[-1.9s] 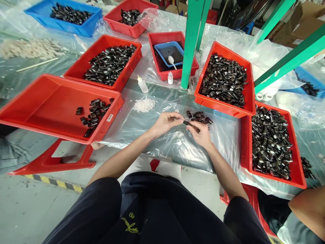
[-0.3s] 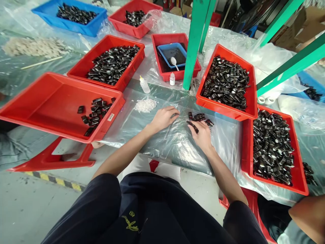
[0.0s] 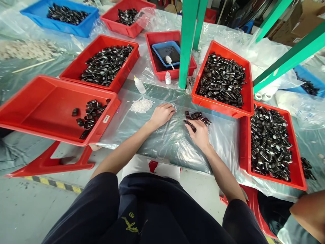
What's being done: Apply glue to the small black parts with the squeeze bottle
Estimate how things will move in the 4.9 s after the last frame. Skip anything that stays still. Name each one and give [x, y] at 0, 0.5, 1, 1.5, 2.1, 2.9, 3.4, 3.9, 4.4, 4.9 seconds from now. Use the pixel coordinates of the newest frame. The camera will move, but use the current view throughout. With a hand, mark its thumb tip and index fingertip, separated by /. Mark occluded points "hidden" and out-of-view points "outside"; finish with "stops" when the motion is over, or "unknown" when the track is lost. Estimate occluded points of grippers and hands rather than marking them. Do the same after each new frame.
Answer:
bunch of small black parts: [198, 117] [198, 117] [198, 117] [193, 120] [200, 125] [212, 130] [207, 127] [196, 124] [89, 109] [87, 115]
left hand: [174, 112]/[175, 113] [183, 117]/[180, 118] [185, 123]/[181, 123] [186, 120]/[187, 119] [202, 115]/[204, 114] [211, 127]/[215, 126] [214, 122]/[214, 126] [201, 123]/[200, 126] [67, 98]/[80, 103] [93, 128]/[101, 126]
right hand: [185, 124]/[183, 123] [185, 124]/[183, 123] [182, 127]/[181, 129] [188, 124]/[188, 122] [201, 126]/[205, 117] [216, 129]/[213, 126] [214, 125]/[202, 120] unknown

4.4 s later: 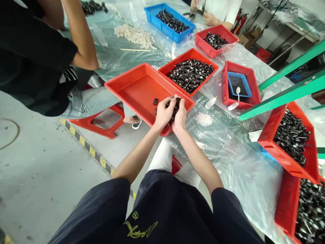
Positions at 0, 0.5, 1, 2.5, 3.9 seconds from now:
bunch of small black parts: [173, 107] [164, 109] stops
handful of small black parts: hidden hidden hidden [319, 118] [239, 152]
left hand: [175, 98]/[178, 103] [185, 130]/[187, 129] [197, 140]/[197, 140] [194, 135]/[191, 134] [195, 135]/[193, 135]
right hand: [187, 97]/[176, 93] [256, 149]/[237, 145] unknown

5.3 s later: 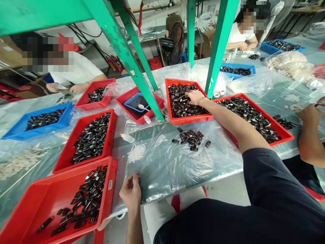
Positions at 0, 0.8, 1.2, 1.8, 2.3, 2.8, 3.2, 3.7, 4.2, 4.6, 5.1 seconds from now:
clear squeeze bottle with yellow nozzle: [128, 138] [128, 138] [128, 138] [128, 138] [128, 138] [128, 138] [128, 138] [128, 138] [128, 138] [127, 137] [144, 141]
handful of small black parts: [189, 99] [189, 119] [189, 139] [192, 139] stops
small black oblong part: hidden hidden hidden hidden hidden [183, 136] [161, 155] [164, 156] [164, 159] [164, 139] [163, 137]
left hand: [136, 174]/[137, 174] [135, 175]/[137, 174] [136, 175]/[138, 173] [161, 139]/[163, 137] [149, 139]/[153, 139] [137, 138]/[140, 137] [155, 142]/[157, 140] [156, 140]/[157, 138] [130, 139]/[118, 136] [134, 137]/[126, 135] [139, 140]/[144, 139]
right hand: [188, 104]/[185, 95] [184, 122]/[179, 121] [186, 139]/[183, 137] [184, 146]/[181, 142] [182, 141]/[182, 140] [178, 137]/[178, 137] [160, 155]/[158, 155] [161, 157]/[164, 159] [156, 162]/[164, 160] [161, 141]/[163, 139] [161, 140]/[165, 136]

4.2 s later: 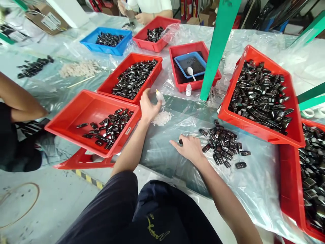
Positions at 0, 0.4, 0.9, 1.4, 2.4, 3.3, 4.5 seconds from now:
clear squeeze bottle with yellow nozzle: [160, 98] [161, 96] [175, 114] [165, 111] [167, 113] [169, 115] [166, 113]
small black oblong part: [181, 142] [195, 125] [197, 124] [191, 126] [184, 130] [179, 133] [182, 130]
left hand: [162, 99]/[153, 90] [167, 101]/[160, 94] [171, 111]/[176, 110] [166, 107]/[170, 112] [168, 114]/[172, 116] [174, 112]/[170, 117] [167, 111]/[172, 117]
right hand: [172, 140]/[180, 142] [192, 125]/[194, 123] [194, 126]/[199, 122] [190, 129]/[192, 125] [181, 133]/[184, 130] [176, 136]/[180, 134] [184, 130]/[179, 128]

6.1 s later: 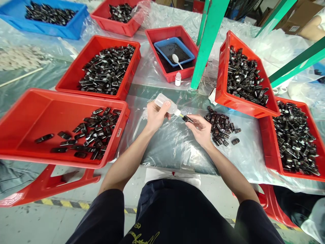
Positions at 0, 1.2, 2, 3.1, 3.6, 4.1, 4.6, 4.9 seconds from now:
clear squeeze bottle with yellow nozzle: [167, 104] [160, 100] [164, 102] [169, 104] stops
small black oblong part: [187, 119] [173, 141] stops
small black oblong part: hidden [201, 120] [189, 125] [187, 118] stops
left hand: [171, 100]/[171, 110] [154, 86]/[164, 101] [161, 88]/[166, 104] [172, 95]/[171, 108] [175, 99]/[173, 109] stops
right hand: [185, 122]/[185, 116] [197, 118]/[197, 117] [183, 122]/[186, 126] [186, 121]/[183, 116] [184, 123]/[182, 119] [185, 123]/[182, 119] [184, 122]/[181, 118] [189, 119]/[182, 115]

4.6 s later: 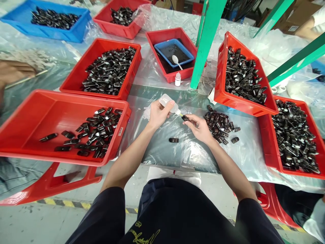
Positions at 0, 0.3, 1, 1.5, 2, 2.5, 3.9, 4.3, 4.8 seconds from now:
clear squeeze bottle with yellow nozzle: [170, 104] [169, 104] [169, 104] [169, 104] [169, 104] [167, 103] [161, 99] [164, 100] [165, 101]
small black oblong part: [186, 119] [187, 117] [188, 118] [188, 118] [188, 117] [190, 116] [170, 139] stops
left hand: [176, 98]/[171, 109] [175, 97]/[172, 109] [172, 98]/[173, 108] [172, 98]/[172, 109] [172, 98]/[173, 108] [168, 92]/[170, 107] [157, 87]/[164, 100] [159, 88]/[165, 102] [164, 89]/[167, 103]
right hand: [184, 121]/[181, 117] [188, 118]/[182, 114] [185, 121]/[185, 115] [185, 121]/[185, 115] [186, 120]/[185, 114] [188, 118]/[187, 113] [194, 119]/[196, 116] [190, 119]/[188, 122] [191, 117]/[191, 112]

